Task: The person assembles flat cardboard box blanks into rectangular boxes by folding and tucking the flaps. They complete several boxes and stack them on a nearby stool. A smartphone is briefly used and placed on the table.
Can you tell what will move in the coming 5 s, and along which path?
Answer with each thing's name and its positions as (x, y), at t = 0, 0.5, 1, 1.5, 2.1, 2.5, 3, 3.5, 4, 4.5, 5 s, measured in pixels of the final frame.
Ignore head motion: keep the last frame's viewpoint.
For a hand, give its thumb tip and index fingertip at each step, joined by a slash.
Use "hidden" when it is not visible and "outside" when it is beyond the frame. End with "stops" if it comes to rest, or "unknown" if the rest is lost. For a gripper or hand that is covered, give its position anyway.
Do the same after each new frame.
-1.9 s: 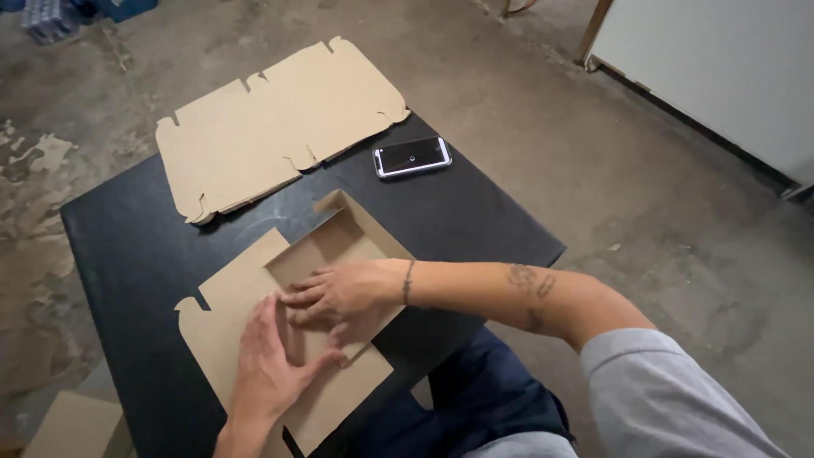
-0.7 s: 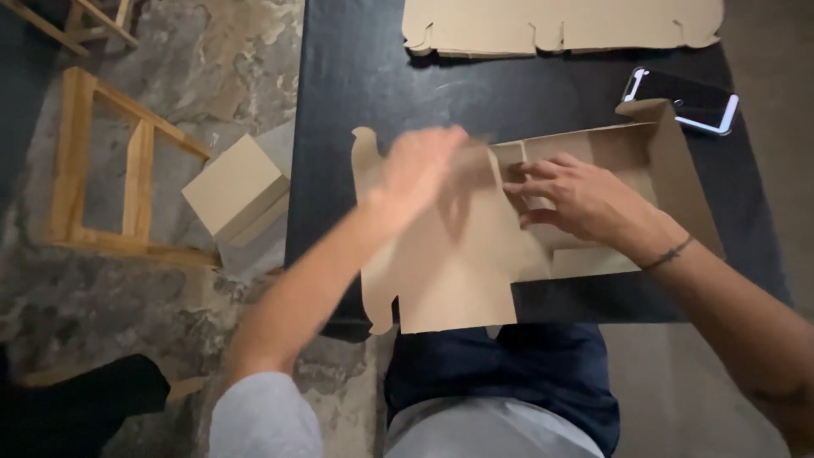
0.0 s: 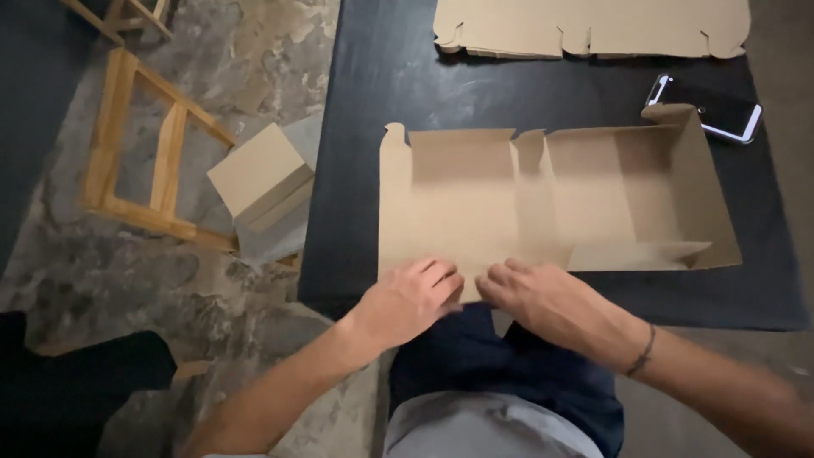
brown cardboard box blank: (541, 204) (542, 197) (531, 178) (468, 153) (460, 149) (442, 172) (445, 199) (437, 205) (437, 201) (436, 202) (444, 183)
left hand: (459, 312)/(458, 277) (414, 254)/(430, 201) (412, 157)/(410, 150) (437, 285)/(442, 264) (417, 268)/(397, 239) (471, 327)/(476, 310) (552, 181)/(566, 185) (540, 181)/(561, 168) (540, 172)/(560, 158) (530, 162)/(542, 154) (478, 271)/(489, 267)
right hand: (496, 297)/(491, 283) (446, 306)/(441, 265) (428, 320)/(444, 283) (512, 306)/(507, 265) (523, 265)/(536, 237) (583, 230)/(580, 207) (609, 220)/(611, 201) (599, 200)/(588, 187) (591, 187)/(581, 174) (591, 189)/(580, 172) (551, 324)/(539, 305)

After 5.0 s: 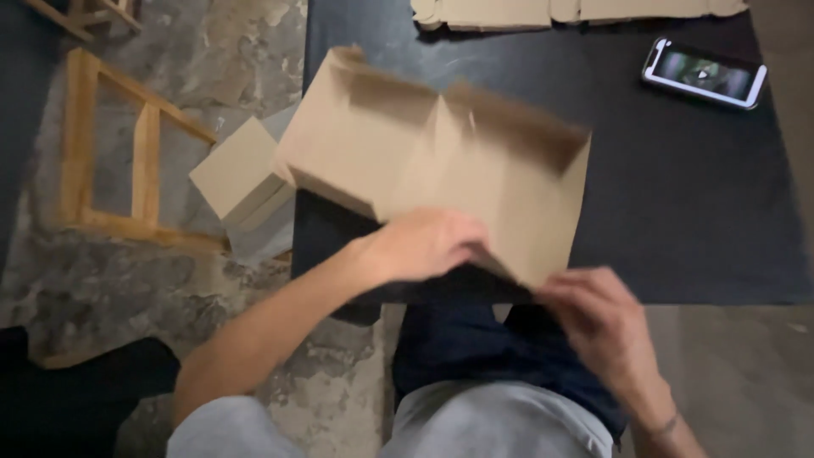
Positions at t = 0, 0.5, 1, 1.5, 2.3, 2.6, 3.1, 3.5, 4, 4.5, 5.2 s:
brown cardboard box blank: (432, 165) (423, 137) (477, 195) (485, 154) (480, 182) (488, 187) (470, 197) (474, 186) (469, 183) (461, 152) (467, 148)
left hand: (474, 254)/(485, 250) (481, 223)/(492, 212) (391, 259)/(408, 245) (427, 218)/(420, 222) (423, 143)/(413, 109) (408, 119)/(430, 107) (407, 132)/(425, 101) (528, 107)/(536, 92) (525, 100)/(550, 82) (505, 236)/(538, 220) (429, 78)/(431, 63)
right hand: (551, 303)/(538, 285) (521, 223)/(518, 200) (624, 250)/(586, 206) (507, 225)/(500, 219) (467, 117)/(463, 87) (502, 99)/(491, 97) (474, 101)/(468, 89) (609, 115)/(607, 104) (593, 105)/(587, 90) (595, 232)/(603, 208) (527, 212)/(549, 192)

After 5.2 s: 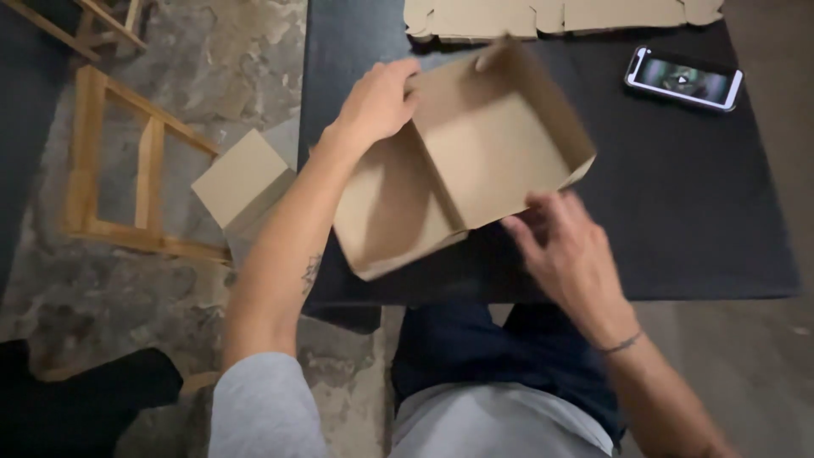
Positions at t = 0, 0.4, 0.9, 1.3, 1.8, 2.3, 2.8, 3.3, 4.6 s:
brown cardboard box blank: (452, 163) (504, 130) (507, 111) (493, 190) (474, 214) (210, 141) (238, 187) (224, 163) (218, 177)
left hand: (415, 97)/(416, 83) (405, 132)/(414, 96) (419, 115)/(406, 102) (387, 191)/(414, 138) (464, 300)/(457, 251) (226, 202)/(198, 168) (252, 227)/(237, 199) (259, 197)/(239, 178) (407, 201)/(406, 167)
right hand: (510, 224)/(530, 204) (598, 123)/(614, 81) (578, 107)/(590, 86) (613, 199)/(587, 131) (532, 312)/(540, 258) (615, 244)/(613, 233) (659, 277)/(649, 257) (636, 204)/(663, 169) (646, 128)/(693, 65)

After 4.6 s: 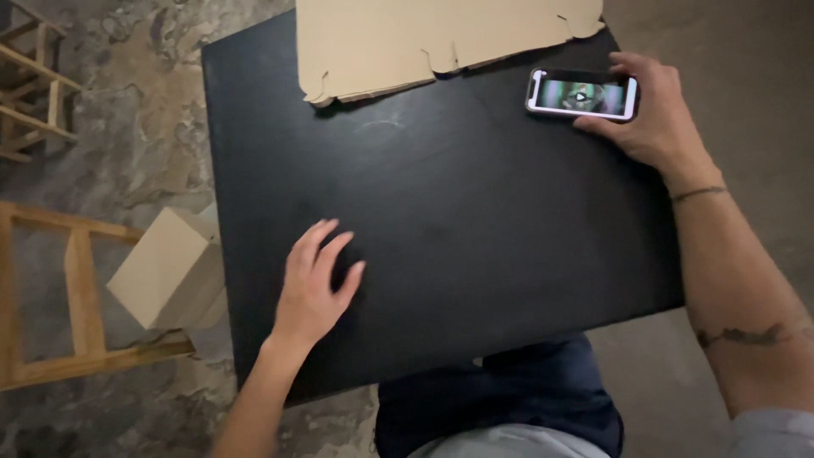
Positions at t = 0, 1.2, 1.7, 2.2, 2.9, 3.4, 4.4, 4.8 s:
brown cardboard box blank: (445, 38) hidden (368, 249) (361, 276) (380, 281) (367, 288) (392, 155) (389, 154)
right hand: (585, 129)/(616, 57) (577, 129)/(581, 92) (590, 119)/(621, 36) (516, 282)/(497, 228) (491, 224)/(459, 163) (426, 230)/(423, 203) (454, 238)/(437, 156) (476, 286)/(463, 257)

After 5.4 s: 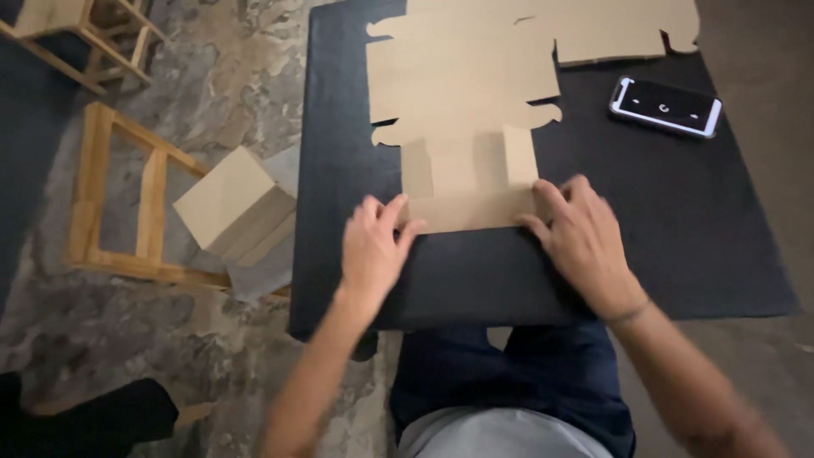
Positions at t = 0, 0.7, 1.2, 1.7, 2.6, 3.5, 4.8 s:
brown cardboard box blank: (464, 117) (444, 102) (440, 112) (463, 259) (456, 202) (454, 174) (495, 253)
left hand: (419, 227)/(403, 199) (426, 206)/(402, 151) (422, 200)/(398, 145) (403, 358)/(415, 304) (412, 273)/(395, 226) (424, 239)/(382, 206) (480, 313)/(498, 282)
right hand: (521, 217)/(540, 192) (497, 204)/(504, 175) (497, 200)/(487, 133) (571, 359)/(517, 287) (517, 276)/(511, 225) (495, 231)/(538, 193) (482, 240)/(473, 187)

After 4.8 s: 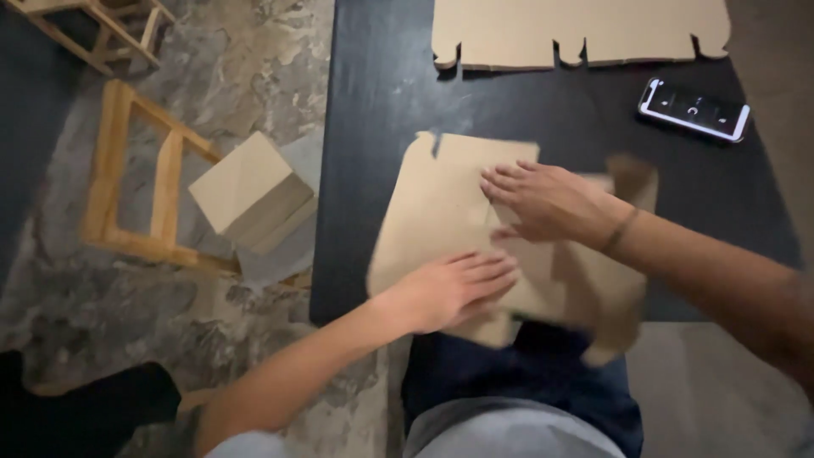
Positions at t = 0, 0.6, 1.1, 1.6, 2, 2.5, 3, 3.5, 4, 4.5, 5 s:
brown cardboard box blank: (509, 248) (478, 236) (488, 226) (493, 224) (504, 236) (529, 215) (529, 214) (455, 160) (444, 158) (458, 157) (454, 191)
left hand: (496, 305)/(512, 275) (442, 234)/(416, 187) (430, 200)/(419, 156) (450, 211)/(437, 172) (490, 228)/(473, 177) (437, 302)/(438, 288) (414, 162)/(405, 127) (426, 287)/(409, 246) (420, 278)/(417, 259) (415, 276)/(401, 252) (528, 251)/(539, 224)
right hand: (494, 235)/(486, 184) (473, 217)/(485, 163) (517, 235)/(511, 159) (499, 239)/(513, 163) (509, 238)/(515, 183) (494, 299)/(488, 287) (401, 338)/(400, 282) (508, 288)/(500, 254) (498, 271)/(490, 247) (519, 267)/(523, 247) (606, 208)/(606, 191)

